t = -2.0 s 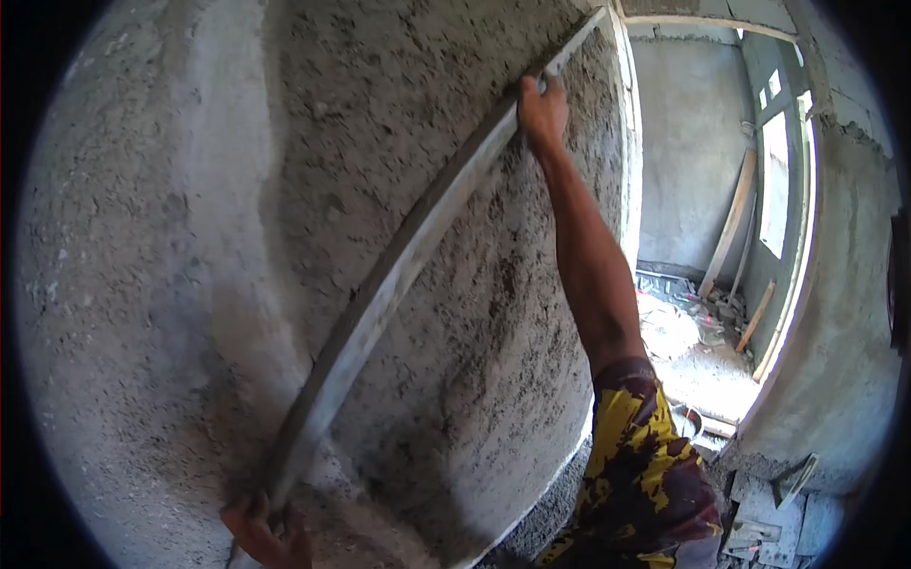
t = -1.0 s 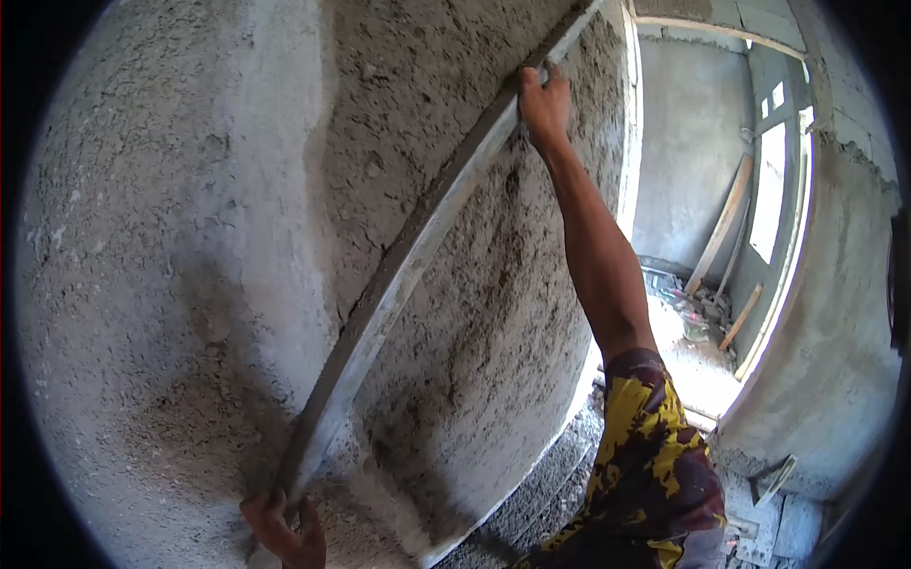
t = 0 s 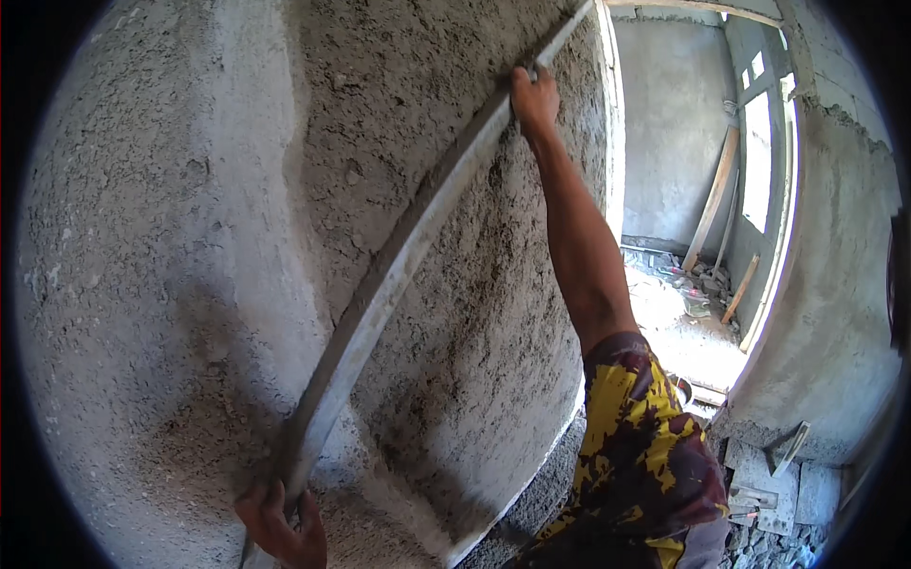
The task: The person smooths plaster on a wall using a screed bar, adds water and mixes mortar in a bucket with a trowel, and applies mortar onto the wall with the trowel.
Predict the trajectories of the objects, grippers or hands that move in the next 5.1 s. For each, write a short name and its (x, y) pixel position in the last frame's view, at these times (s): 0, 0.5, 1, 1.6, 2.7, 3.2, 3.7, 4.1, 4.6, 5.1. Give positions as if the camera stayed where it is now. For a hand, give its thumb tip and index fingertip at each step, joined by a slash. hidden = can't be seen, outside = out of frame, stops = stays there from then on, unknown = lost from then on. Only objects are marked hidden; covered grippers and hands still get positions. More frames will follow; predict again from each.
long metal screed bar: (399, 259) (417, 247) (425, 259) (473, 292) outside (413, 496) outside hidden hidden hidden
left hand: (301, 498)/(274, 485) (347, 499)/(316, 490) (317, 492)/(288, 484) (357, 486)/(333, 461) unknown
right hand: (517, 70)/(536, 68) (509, 60)/(530, 53) (526, 88)/(545, 85) (560, 162)/(576, 161) (492, 548)/(490, 551) (611, 499)/(609, 498) (685, 408)/(681, 408) outside outside outside

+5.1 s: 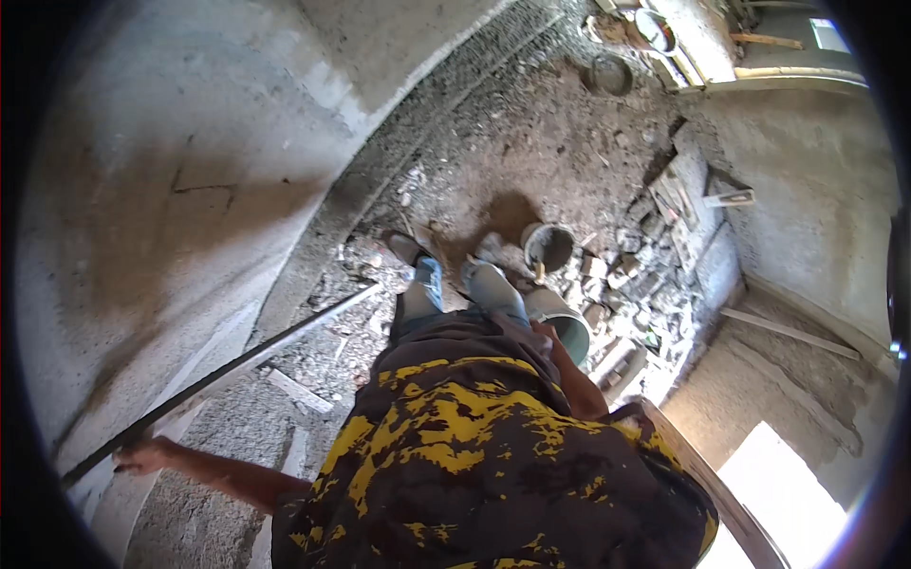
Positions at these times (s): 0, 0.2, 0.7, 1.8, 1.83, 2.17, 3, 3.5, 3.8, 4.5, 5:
long metal screed bar: (192, 393) (196, 382) hidden hidden hidden hidden (318, 306) stops
small dark mortar bucket: (548, 248) (548, 248) (548, 248) (489, 186) (484, 175) (464, 130) (484, 128) (475, 127) (474, 131) (467, 140) (456, 157)
trowel with wooden handle: (539, 266) (539, 266) (539, 266) (532, 198) (537, 185) (575, 112) (545, 24) (502, 53) (540, 12) (522, 39) (473, 80)
left hand: (116, 451)/(114, 439) (131, 372)/(125, 406) (492, 260)/(486, 242) (485, 193)/(479, 179) (479, 183)/(472, 171) (452, 143)/(439, 134) (501, 144)/(493, 141) (489, 143)/(480, 140) (499, 147)/(489, 140) (479, 156)/(473, 157) (466, 171)/(460, 175)
right hand: (535, 327)/(533, 330) (540, 310)/(533, 311) (560, 280)/(558, 285) (543, 229)/(548, 228) (546, 218)/(552, 216) (572, 129)/(577, 131) (550, 37)/(555, 40) (526, 64)/(530, 63) (548, 24)/(551, 29) (528, 56)/(531, 59) (493, 92)/(494, 94)

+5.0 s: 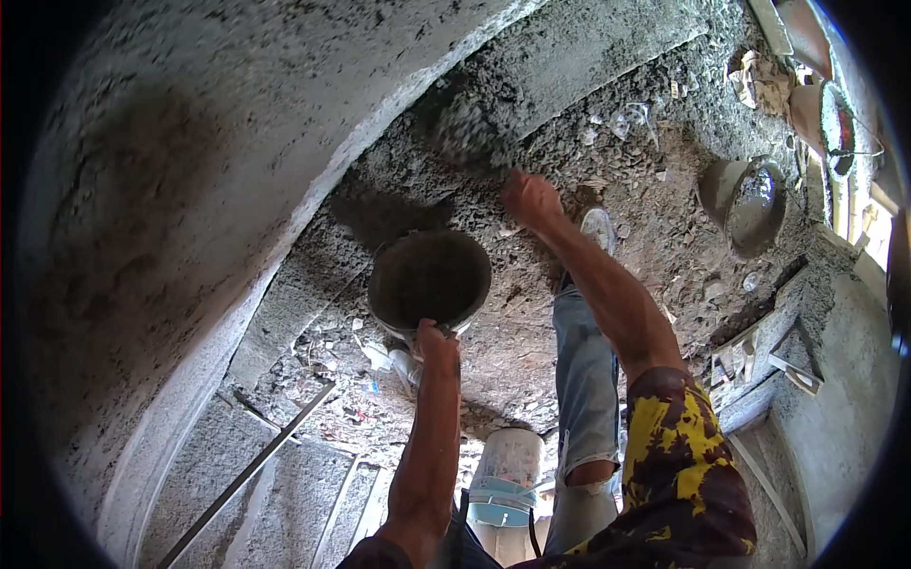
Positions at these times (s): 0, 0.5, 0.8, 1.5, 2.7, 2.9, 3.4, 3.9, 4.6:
small dark mortar bucket: (430, 283) (420, 289) (425, 286) (412, 297) (358, 337) (361, 341) (332, 354) (338, 365) (314, 377)
trowel with wooden handle: (481, 144) (576, 71) (456, 173) (444, 159) (357, 266) (372, 252) (348, 232) (357, 223) (313, 352)
left hand: (434, 326)/(427, 325) (447, 331)/(427, 322) (430, 315)/(423, 316) (428, 335)/(420, 330) (375, 351)/(372, 353) (379, 370)/(376, 369) (344, 368)/(342, 368) (353, 389)/(353, 384) (337, 382)/(335, 381)
right hand: (509, 191)/(511, 190) (587, 113)/(592, 116) (491, 188)/(499, 192) (485, 184)/(492, 180) (399, 284)/(396, 273) (414, 279)/(417, 268) (374, 264)/(379, 255) (385, 254)/(390, 245) (348, 350)/(353, 349)

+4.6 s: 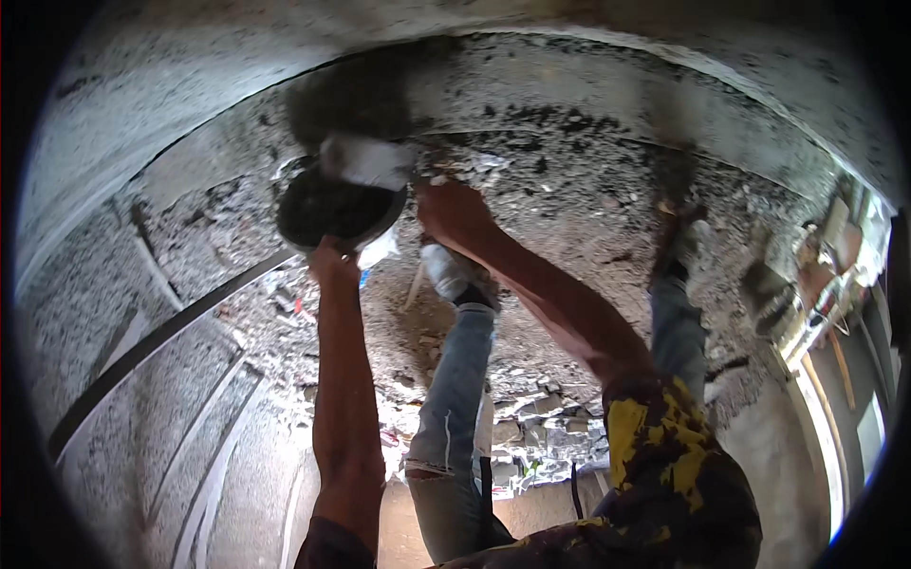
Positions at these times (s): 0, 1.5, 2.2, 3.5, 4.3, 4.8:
small dark mortar bucket: (339, 206) (597, 263) (640, 258) stops
trowel with wooden handle: (382, 168) (752, 365) (638, 270) (662, 307) stops
small translucent plastic cup: hidden hidden hidden hidden (454, 495) (573, 456)
left hand: (351, 231)/(348, 228) (542, 285)/(537, 267) (426, 415)/(415, 387) (443, 433)/(468, 404) (365, 414)/(378, 382) (343, 382)/(353, 359)
right hand: (449, 197)/(455, 200) (720, 400)/(719, 398) (632, 285)/(631, 266) (443, 396)/(438, 392) (443, 495)/(446, 493) (551, 470)/(556, 468)

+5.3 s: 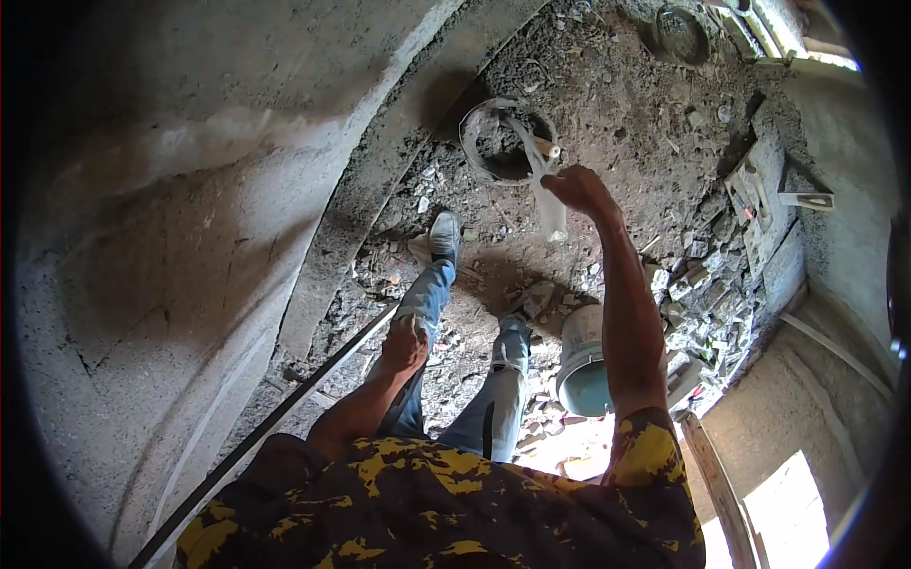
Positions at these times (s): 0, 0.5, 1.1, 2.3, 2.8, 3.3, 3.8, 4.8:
trowel with wooden handle: (538, 145) (538, 145) (538, 145) (538, 145) (538, 145) (538, 145) (522, 143) (500, 149)
small translucent plastic cup: (551, 209) (601, 359) (579, 355) (588, 301) (623, 371) hidden hidden hidden
left hand: (422, 330)/(411, 315) (414, 343)/(406, 323) (439, 386)/(427, 358) (421, 346)/(407, 324) (391, 286)/(380, 271) (441, 312)/(415, 283) (433, 304)/(411, 300) (429, 292)/(408, 285)
right hand: (548, 184)/(562, 193) (603, 364)/(602, 364) (580, 359)/(585, 362) (588, 324)/(597, 314) (616, 374)/(617, 379) (590, 204)/(598, 191) (540, 172)/(541, 163) (502, 162)/(501, 170)

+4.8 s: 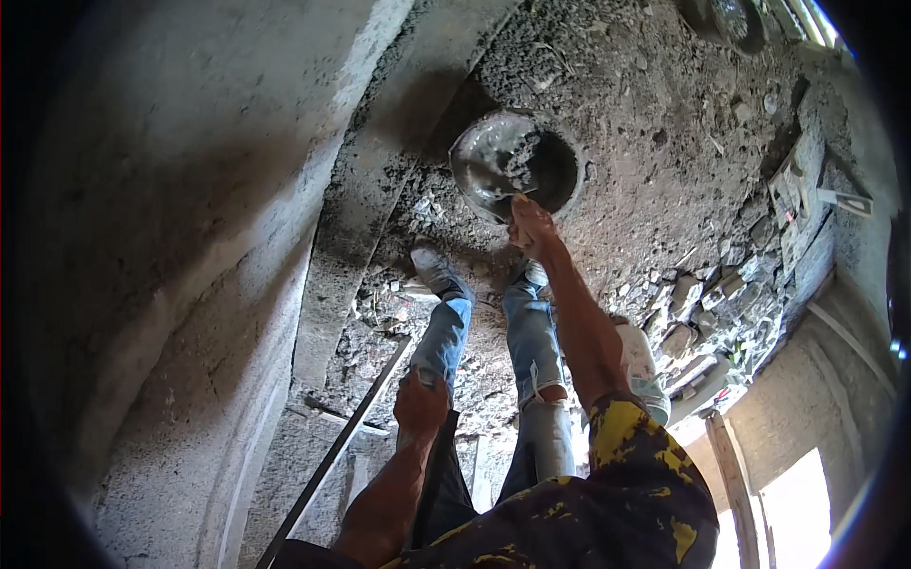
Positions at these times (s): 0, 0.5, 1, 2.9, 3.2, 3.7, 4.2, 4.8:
trowel with wooden handle: (512, 179) (533, 175) (540, 157) (524, 192) (545, 157) (499, 189) (530, 190) (541, 175)
right hand: (517, 198)/(516, 208) (559, 205)/(547, 213) (552, 190)/(562, 175) (554, 216)/(540, 221) (559, 192)/(560, 180) (515, 202)/(509, 209) (550, 206)/(556, 199) (541, 212)/(549, 205)

